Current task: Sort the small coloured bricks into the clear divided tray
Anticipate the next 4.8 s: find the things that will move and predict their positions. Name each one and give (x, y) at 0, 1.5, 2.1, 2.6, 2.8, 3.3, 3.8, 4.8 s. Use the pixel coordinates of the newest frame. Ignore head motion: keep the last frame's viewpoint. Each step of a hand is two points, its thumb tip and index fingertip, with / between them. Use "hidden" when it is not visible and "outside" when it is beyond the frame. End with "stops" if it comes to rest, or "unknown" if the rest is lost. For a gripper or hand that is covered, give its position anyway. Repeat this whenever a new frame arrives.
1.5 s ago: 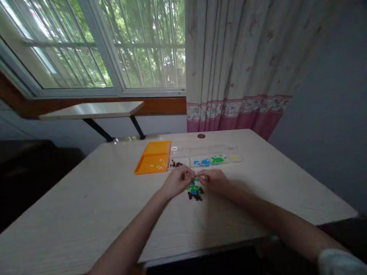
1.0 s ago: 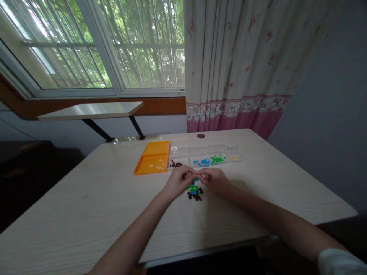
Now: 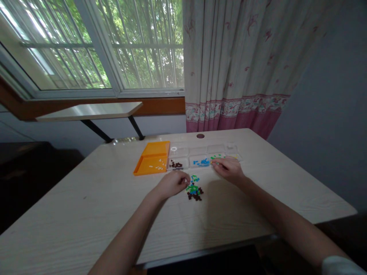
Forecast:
small green brick: hidden hidden hidden hidden hidden (217, 156) (204, 169) (197, 177)
left hand: (187, 183)/(189, 185) (196, 178)/(196, 179) (191, 175)/(193, 176) (189, 177)/(190, 179) (189, 177)/(191, 177) (188, 181)/(194, 179) (189, 181)/(190, 182) (196, 176)/(196, 179)
right hand: (214, 164)/(212, 163) (199, 180)/(198, 178) (209, 167)/(208, 167) (213, 163)/(212, 162) (218, 158)/(216, 157) (219, 157)/(218, 156) (206, 171)/(205, 171) (199, 179)/(199, 178)

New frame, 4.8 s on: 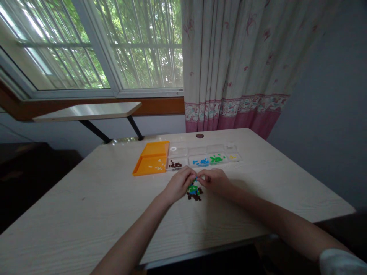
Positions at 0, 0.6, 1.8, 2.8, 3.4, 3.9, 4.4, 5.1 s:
left hand: (195, 176)/(196, 179) (192, 174)/(195, 174) (191, 180)/(192, 180) (194, 179)/(195, 179) (193, 181)/(194, 180) (185, 177)/(187, 176) stops
right hand: (199, 179)/(199, 178) (205, 170)/(204, 170) (209, 164)/(209, 164) (199, 180)/(197, 178) (199, 181)/(198, 180) (211, 163)/(209, 162) (211, 163)/(208, 162) (209, 160)/(208, 160)

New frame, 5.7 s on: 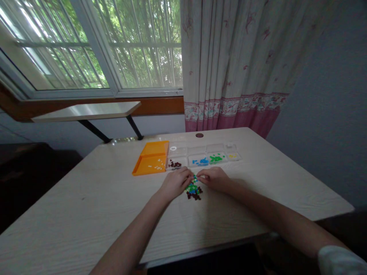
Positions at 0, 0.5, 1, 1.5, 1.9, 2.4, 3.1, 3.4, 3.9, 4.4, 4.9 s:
small green brick: hidden hidden hidden hidden (209, 158) (200, 171) (197, 174) hidden hidden hidden hidden
right hand: (199, 178)/(198, 177) (199, 179)/(198, 178) (208, 164)/(208, 163) (208, 164)/(208, 163) (210, 159)/(209, 159) (201, 173)/(200, 172) (201, 174)/(200, 174) (209, 163)/(208, 162) (210, 163)/(209, 162) (213, 162)/(211, 160) (217, 157)/(215, 155)

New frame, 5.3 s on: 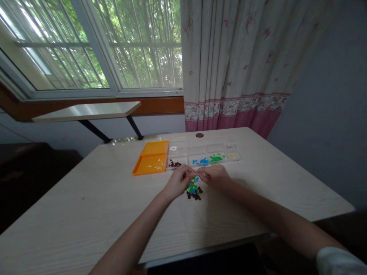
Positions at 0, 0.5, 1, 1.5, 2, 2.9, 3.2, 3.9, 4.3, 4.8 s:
small white brick: hidden hidden hidden hidden hidden hidden hidden (157, 163) (183, 168) (196, 176)
left hand: (194, 173)/(195, 175) (195, 174)/(196, 175) (196, 174)/(196, 177) (197, 173)/(196, 176) (197, 173)/(197, 172) (188, 170)/(189, 169) (188, 170)/(189, 169) (157, 164)/(155, 165) (181, 170)/(182, 169) (195, 180)/(195, 178)

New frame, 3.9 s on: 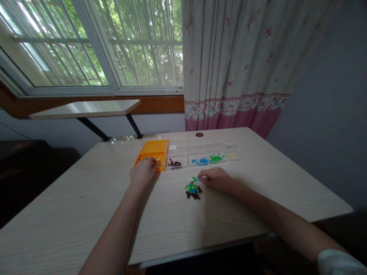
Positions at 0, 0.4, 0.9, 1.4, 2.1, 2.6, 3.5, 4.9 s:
small white brick: (156, 162) (182, 167) (195, 176) (195, 177) hidden hidden hidden hidden
left hand: (156, 163)/(154, 164) (180, 169)/(181, 169) (194, 179)/(194, 178) (193, 178)/(194, 176) (185, 177)/(191, 175) (186, 175)/(187, 174) (192, 176)/(192, 177) (186, 179)/(191, 177)
right hand: (202, 179)/(199, 177) (200, 177)/(198, 176) (198, 178)/(197, 176) (198, 178)/(197, 175) (205, 166)/(204, 165) (206, 163)/(205, 162) (195, 178)/(195, 175) (211, 160)/(210, 158)

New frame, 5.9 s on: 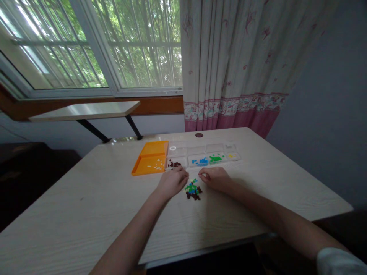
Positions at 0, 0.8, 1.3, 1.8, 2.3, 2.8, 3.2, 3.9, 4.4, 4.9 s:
small yellow brick: hidden hidden hidden hidden hidden hidden hidden hidden (232, 152) (196, 175)
left hand: (187, 177)/(188, 178) (196, 177)/(196, 176) (196, 178)/(195, 178) (197, 177)/(195, 177) (194, 178)/(195, 177) (196, 178)/(193, 179) (190, 175)/(191, 176) (189, 181)/(193, 180) (190, 180)/(193, 181) (195, 177)/(195, 178)
right hand: (201, 176)/(200, 175) (197, 178)/(197, 177) (199, 178)/(197, 177) (198, 177)/(197, 176) (199, 178)/(197, 177) (199, 177)/(197, 176) (205, 168)/(204, 168) (211, 164)/(209, 163) (236, 150)/(234, 150) (198, 176)/(198, 175)

